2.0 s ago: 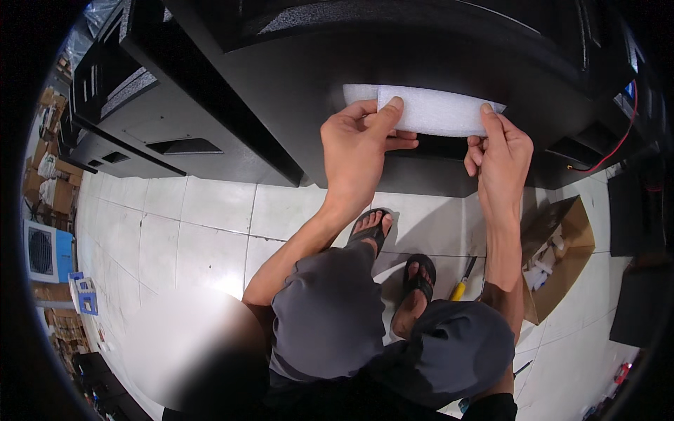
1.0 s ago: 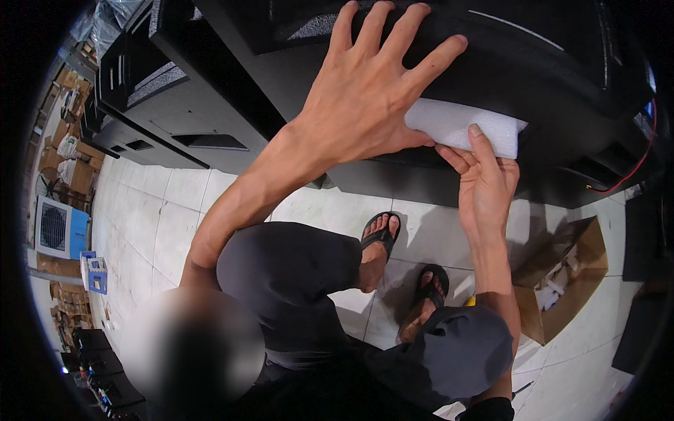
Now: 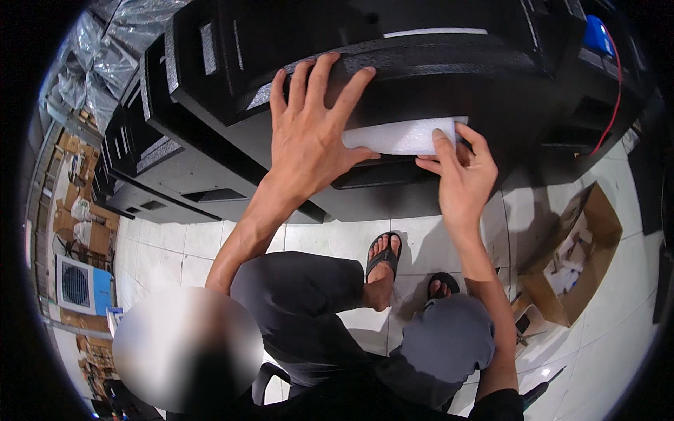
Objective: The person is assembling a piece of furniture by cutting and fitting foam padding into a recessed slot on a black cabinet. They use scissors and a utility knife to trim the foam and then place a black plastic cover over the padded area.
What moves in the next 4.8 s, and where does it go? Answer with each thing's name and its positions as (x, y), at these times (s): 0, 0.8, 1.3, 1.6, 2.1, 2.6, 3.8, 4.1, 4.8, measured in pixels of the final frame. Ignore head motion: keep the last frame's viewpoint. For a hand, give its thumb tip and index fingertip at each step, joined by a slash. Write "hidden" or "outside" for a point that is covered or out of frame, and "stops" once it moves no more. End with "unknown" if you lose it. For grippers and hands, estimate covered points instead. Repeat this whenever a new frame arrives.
white foam strip: (400, 138) (402, 137) (403, 137) (407, 137) (407, 138) (413, 136) (422, 131) stops
left hand: (363, 155)/(371, 73) (361, 156)/(365, 74) (374, 163)/(376, 67) (379, 161)/(385, 68) (365, 142)/(383, 68) (385, 156)/(385, 73) (397, 107)/(427, 49) (402, 119)/(433, 48) (409, 144)/(428, 57)
right hand: (437, 135)/(447, 126) (430, 137)/(444, 121) (431, 140)/(448, 128) (434, 136)/(448, 130) (438, 139)/(447, 133) (435, 143)/(452, 135) (461, 121)/(439, 54) (494, 117)/(476, 63) (461, 134)/(458, 71)

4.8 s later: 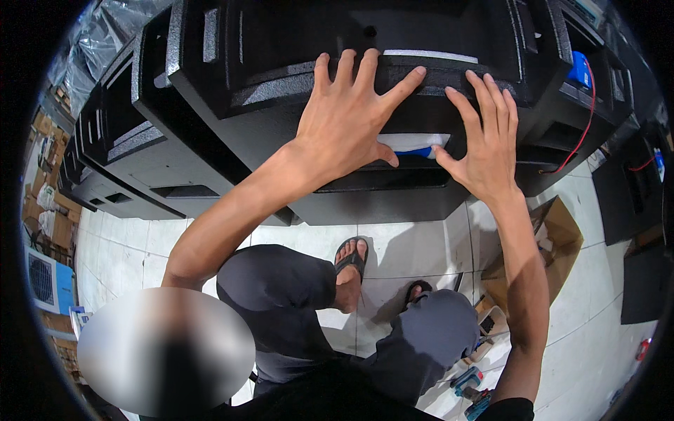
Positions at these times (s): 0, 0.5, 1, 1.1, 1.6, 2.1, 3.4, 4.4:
white foam strip: (406, 141) (423, 140) (443, 140) (438, 139) (411, 133) (373, 144) (381, 140) (381, 139)
left hand: (391, 152)/(423, 74) (401, 117)/(439, 67) (401, 127)/(438, 75) (404, 128)/(440, 72) (401, 138)/(437, 68) (355, 157)/(358, 72) (349, 128)/(368, 59) (344, 131)/(373, 60)
right hand: (440, 146)/(448, 90) (441, 141)/(450, 92) (441, 133)/(453, 89) (440, 130)/(454, 88) (434, 130)/(449, 87) (382, 158)/(379, 82) (386, 137)/(375, 80) (380, 138)/(375, 82)

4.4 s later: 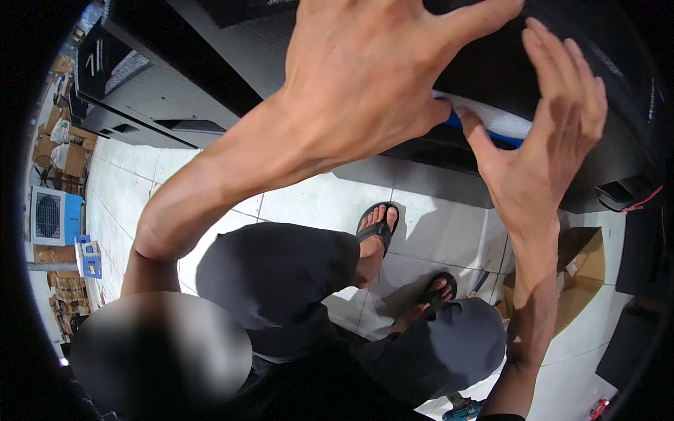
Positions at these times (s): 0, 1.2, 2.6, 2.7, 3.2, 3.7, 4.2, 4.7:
white foam strip: (487, 115) (502, 124) (491, 112) stops
blue-handled scissors: hidden hidden hidden hidden (589, 329) (534, 147) (504, 123) (497, 113)
left hand: (437, 84)/(525, 3) (426, 98)/(517, 26) (374, 231)/(381, 218) (381, 235)/(387, 223) (454, 186)/(448, 169) (443, 126)/(428, 54) (456, 85)/outside (442, 51)/outside
right hand: (480, 111)/(523, 36) (500, 111)/(549, 56) (494, 338)/(492, 344) (487, 328)/(490, 334) (577, 328)/(566, 330) (537, 167)/(546, 189) (506, 138)/(532, 180) (493, 126)/(522, 167)

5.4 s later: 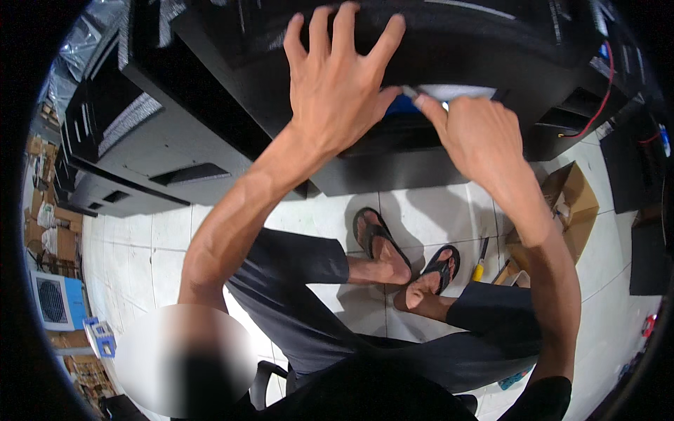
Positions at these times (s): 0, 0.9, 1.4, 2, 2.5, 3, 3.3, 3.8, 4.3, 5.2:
blue-handled scissors: (417, 99) (490, 211) (484, 133) (465, 109) (460, 102) (444, 96) (431, 88) (431, 90) (505, 108) (482, 90)
left hand: (391, 88)/(407, 24) (406, 98)/(419, 30) (404, 98)/(420, 31) (407, 101)/(422, 29) (417, 83)/(439, 9) (411, 86)/(435, 11) (399, 80)/(424, 7) (399, 87)/(415, 6) (462, 98)/(478, 17) (464, 82)/(493, 18)
right hand: (428, 108)/(465, 128) (498, 234)/(493, 194) (498, 144)/(504, 143) (473, 112)/(490, 122) (467, 104)/(489, 121) (454, 97)/(473, 117) (432, 89)/(448, 110) (438, 97)/(456, 115) (517, 117)/(531, 127) (491, 97)/(504, 113)

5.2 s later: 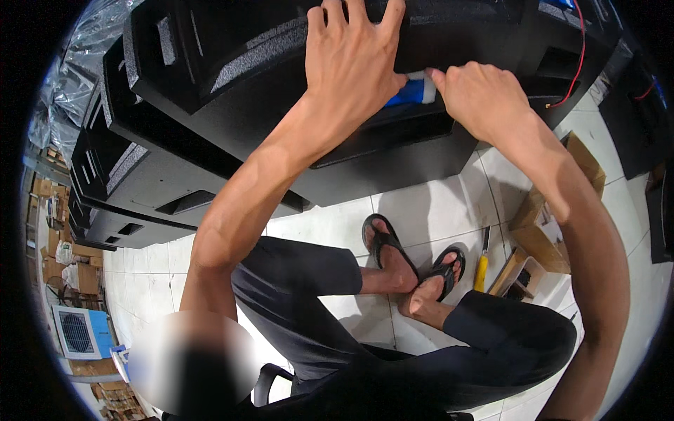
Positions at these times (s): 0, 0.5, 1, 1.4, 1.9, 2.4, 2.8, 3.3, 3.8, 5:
blue-handled scissors: (425, 74) (438, 82) (458, 86) (454, 86) (444, 88) (428, 78) (422, 77) (415, 76) (437, 94) (516, 144)
left hand: (401, 71)/outside (385, 85)/(399, 6) (381, 89)/(395, 15) (382, 87)/(398, 15) (381, 86)/(394, 10) (377, 89)/(393, 10) (371, 80)/(389, 5) (379, 71)/(390, 2) (392, 81)/(387, 3) (409, 72)/(392, 6)
right hand: (433, 78)/(457, 90) (445, 88)/(469, 106) (467, 94)/(493, 99) (461, 93)/(483, 99) (454, 96)/(475, 100) (437, 85)/(460, 87) (427, 82)/(455, 92) (423, 75)/(450, 88) (447, 104)/(478, 118) (503, 145)/(489, 152)

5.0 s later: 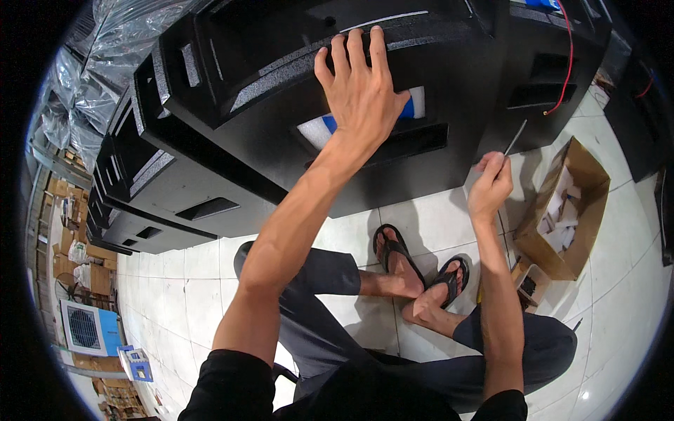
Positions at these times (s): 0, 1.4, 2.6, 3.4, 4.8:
blue-handled scissors: (508, 151) (411, 105) (422, 102) (420, 93) (396, 111)
left hand: (402, 90)/(381, 33) (403, 137)/(389, 115) (435, 154)/(418, 109) (439, 131)/(408, 95) (390, 113)/(410, 116)
right hand: (494, 152)/(484, 160) (422, 109)/(444, 106) (428, 108)/(453, 109) (413, 99)/(450, 106) (407, 117)/(437, 115)

